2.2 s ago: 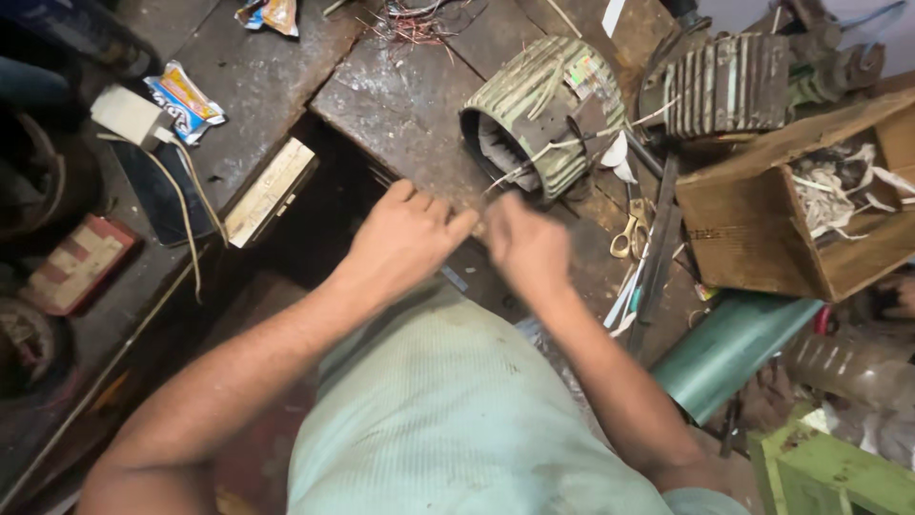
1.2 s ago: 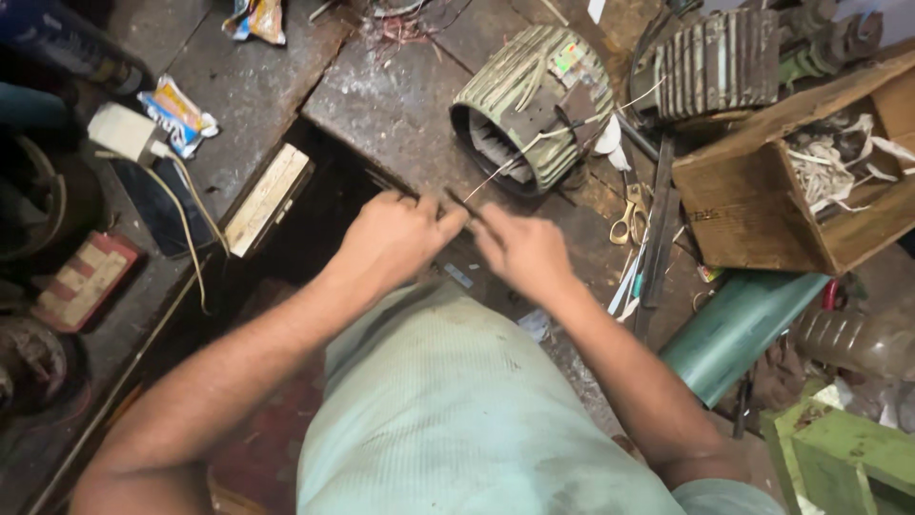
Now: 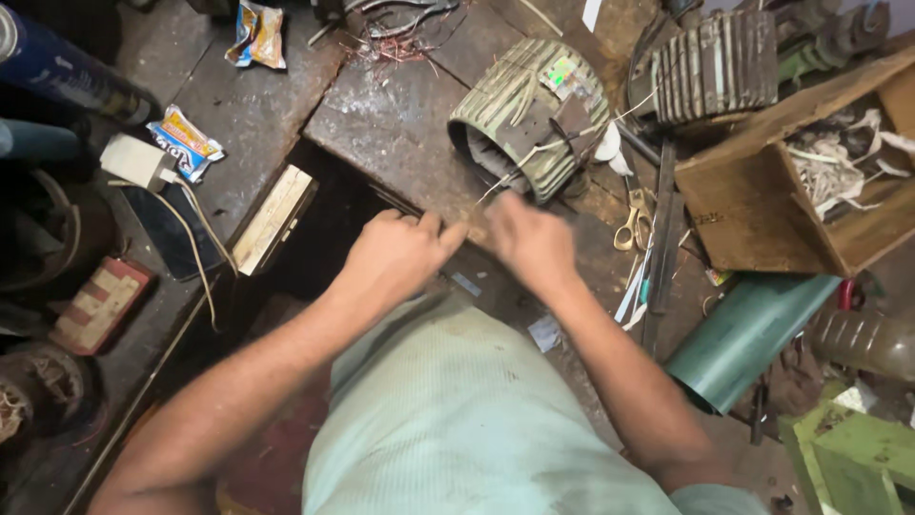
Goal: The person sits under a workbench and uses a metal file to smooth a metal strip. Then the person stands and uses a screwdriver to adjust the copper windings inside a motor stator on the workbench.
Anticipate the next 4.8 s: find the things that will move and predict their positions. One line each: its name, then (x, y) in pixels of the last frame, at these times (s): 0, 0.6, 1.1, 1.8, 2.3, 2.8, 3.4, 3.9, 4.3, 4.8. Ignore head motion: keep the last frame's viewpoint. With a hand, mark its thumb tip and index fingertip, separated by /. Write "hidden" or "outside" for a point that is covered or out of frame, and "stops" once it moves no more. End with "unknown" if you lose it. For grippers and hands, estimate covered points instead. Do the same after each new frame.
flat metal file blade: hidden (471, 227) (454, 224) (454, 230) (586, 250) (557, 281) (494, 249) (431, 217) (423, 211) hidden
left hand: (437, 254)/(449, 231) (431, 256)/(455, 226) (454, 253)/(459, 238) (441, 268)/(450, 236) (441, 195)/(432, 185) (562, 139)/(579, 110) (414, 230)/(422, 221) (401, 230)/(408, 218) (420, 227)/(414, 220) (388, 223)/(410, 201)
right hand: (477, 229)/(489, 222) (497, 224)/(509, 224) (486, 236)/(494, 225) (474, 236)/(487, 232) (565, 260)/(568, 259) (550, 297)/(553, 295) (487, 231)/(496, 219) (449, 218)/(450, 203) (445, 230)/(448, 217) (450, 223)/(457, 210)

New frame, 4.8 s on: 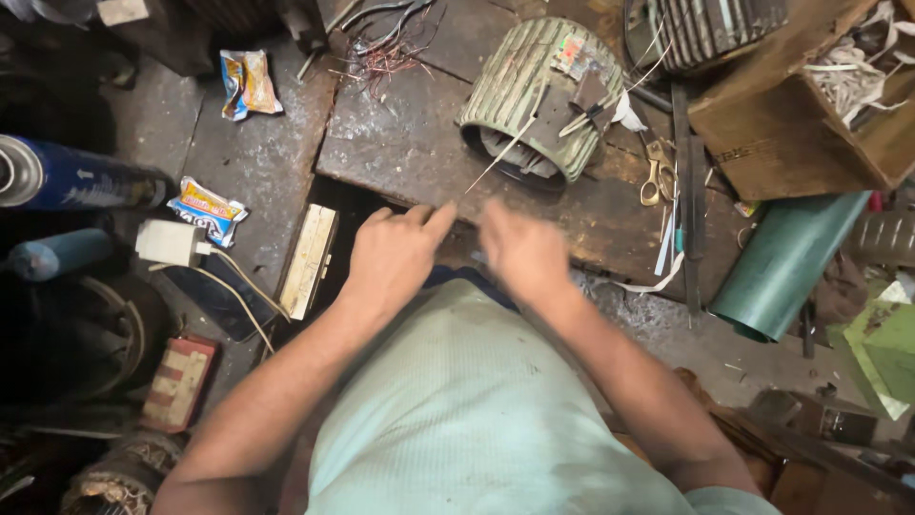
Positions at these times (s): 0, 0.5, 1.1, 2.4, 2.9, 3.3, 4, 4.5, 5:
flat metal file blade: hidden hidden hidden hidden hidden (523, 155) (452, 208) (445, 201) (484, 194)
left hand: (427, 238)/(443, 210) (439, 231)/(444, 214) (434, 235)/(438, 213) (450, 215)/(446, 206) (433, 237)/(436, 208) (444, 234)/(449, 218) (438, 225)/(434, 208) (426, 231)/(435, 209) (432, 218)/(435, 199)
right hand: (486, 222)/(491, 208) (485, 221)/(486, 204) (478, 220)/(486, 211) (498, 207)/(503, 196) (482, 214)/(489, 202) (502, 195)/(510, 193) (472, 223)/(476, 214) (472, 219)/(484, 214) (477, 205)/(492, 208)

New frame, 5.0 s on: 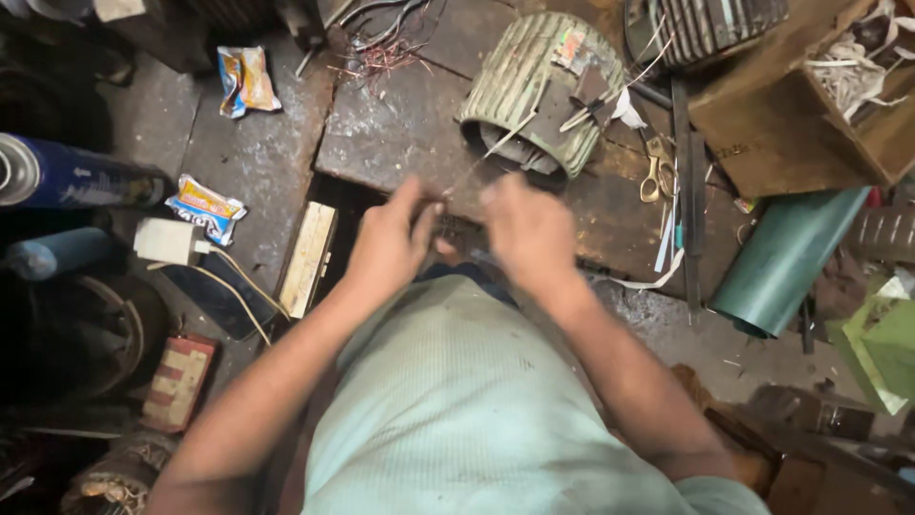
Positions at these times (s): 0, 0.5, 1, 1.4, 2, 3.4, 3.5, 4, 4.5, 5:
flat metal file blade: (483, 190) (525, 184) (564, 226) (542, 208) (464, 184) hidden hidden (488, 199) (550, 141) (534, 142)
left hand: (432, 215)/(434, 195) (405, 198)/(410, 186) (578, 125)/(591, 76) (464, 127)/(466, 115) (455, 223)/(459, 203) (458, 236)/(467, 210) (458, 235)/(463, 211) (464, 230)/(463, 201) (469, 172)/(480, 176) (468, 224)/(472, 196)
right hand: (477, 201)/(492, 204) (528, 209)/(533, 214) (556, 245)/(557, 248) (546, 230)/(547, 224) (485, 200)/(482, 185) (493, 209)/(499, 199) (494, 206)/(497, 195) (511, 214)/(505, 197) (554, 169)/(558, 155) (528, 180)/(532, 163)

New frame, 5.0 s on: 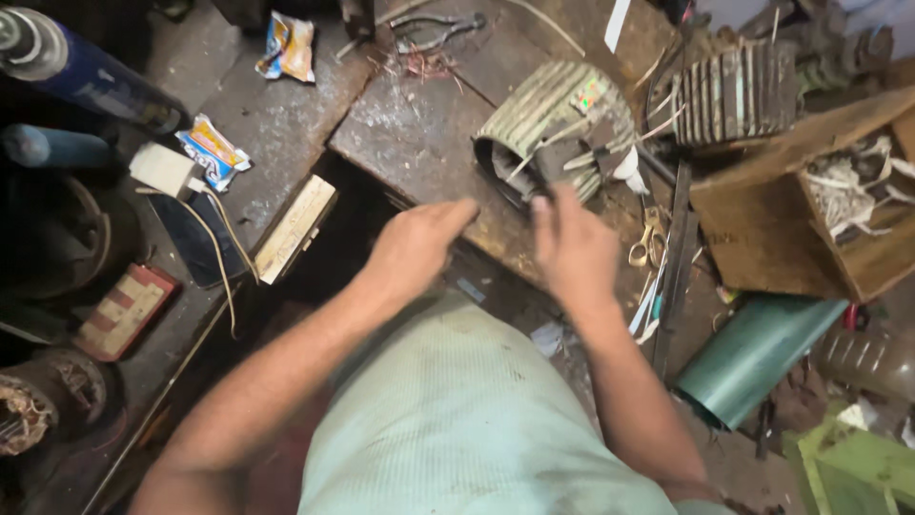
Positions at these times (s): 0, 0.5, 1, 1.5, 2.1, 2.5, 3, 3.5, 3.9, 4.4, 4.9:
flat metal file blade: (543, 175) (498, 180) (501, 205) (492, 207) (480, 209) hidden hidden hidden hidden hidden hidden
left hand: (461, 236)/(472, 210) (444, 240)/(461, 220) (472, 231)/(473, 218) (447, 235)/(461, 218) (464, 225)/(464, 214) (440, 240)/(455, 217) (446, 235)/(456, 216) (446, 238)/(456, 216) (444, 237)/(457, 216) (449, 232)/(455, 211) (439, 235)/(448, 211)
right hand: (529, 209)/(537, 195) (496, 224)/(499, 206) (503, 224)/(507, 207) (493, 233)/(496, 213) (494, 228)/(498, 210) (507, 224)/(511, 206) (493, 226)/(497, 212) (509, 219)/(514, 198) (492, 223)/(499, 214) (507, 218)/(514, 206) (484, 232)/(491, 221)

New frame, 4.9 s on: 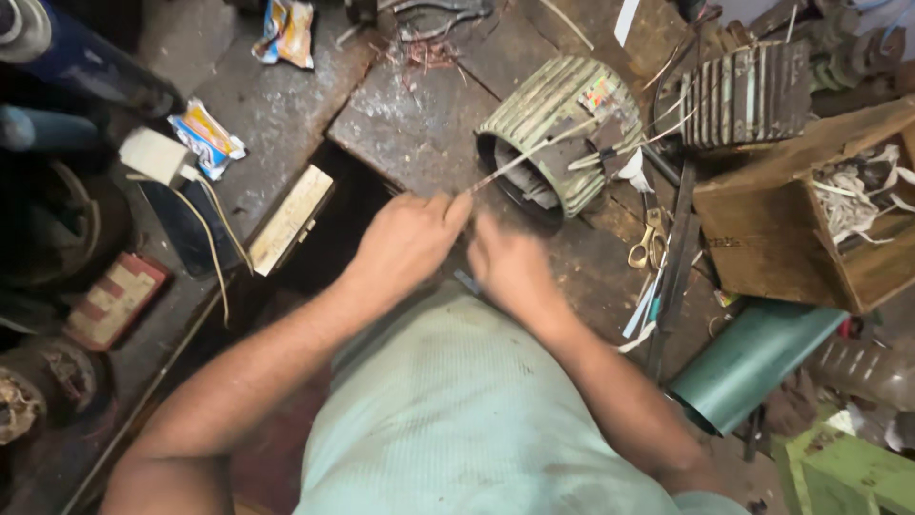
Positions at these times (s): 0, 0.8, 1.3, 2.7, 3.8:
flat metal file blade: hidden hidden (550, 165) (560, 271) hidden
pale green ribbed motor stator with lead wires: (558, 137) (558, 137) (558, 137) (557, 132) (550, 177)
left hand: (441, 230)/(450, 205) (440, 240)/(457, 218) (472, 221)/(468, 202) (550, 213)/(555, 144) (466, 72)/(467, 33)
right hand: (486, 228)/(494, 218) (492, 220)/(501, 212) (531, 201)/(538, 199) (558, 286)/(567, 273) (575, 256)/(632, 236)

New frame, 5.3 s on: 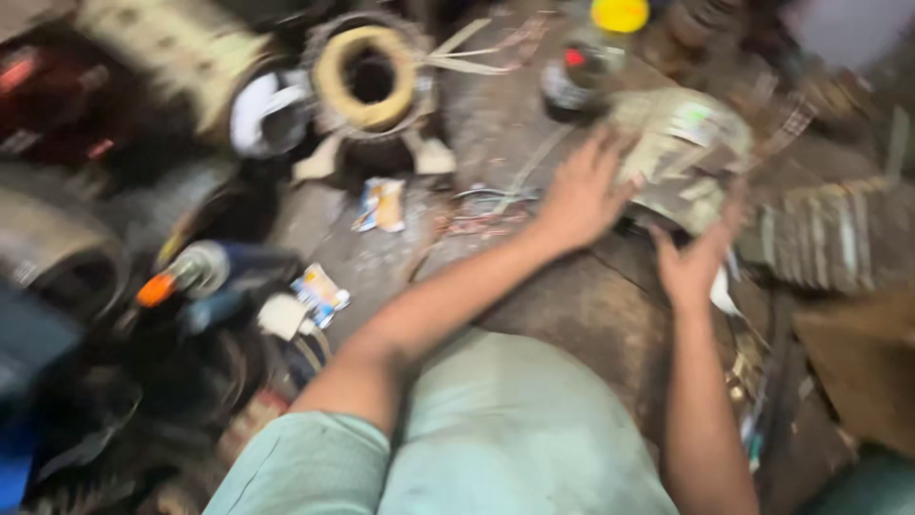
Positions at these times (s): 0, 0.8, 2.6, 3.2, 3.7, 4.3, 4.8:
pale green ribbed motor stator with lead wires: (681, 157) (648, 161) stops
worn brown cardboard sheet: hidden hidden hidden hidden outside (747, 440) (689, 404)
left hand: (635, 187)/(631, 137) (326, 231)/(307, 204) (715, 224)/(743, 200) unknown
right hand: (646, 234)/(735, 197) (622, 303)/(638, 270) outside outside outside (906, 480)/outside (801, 486)/(799, 469)

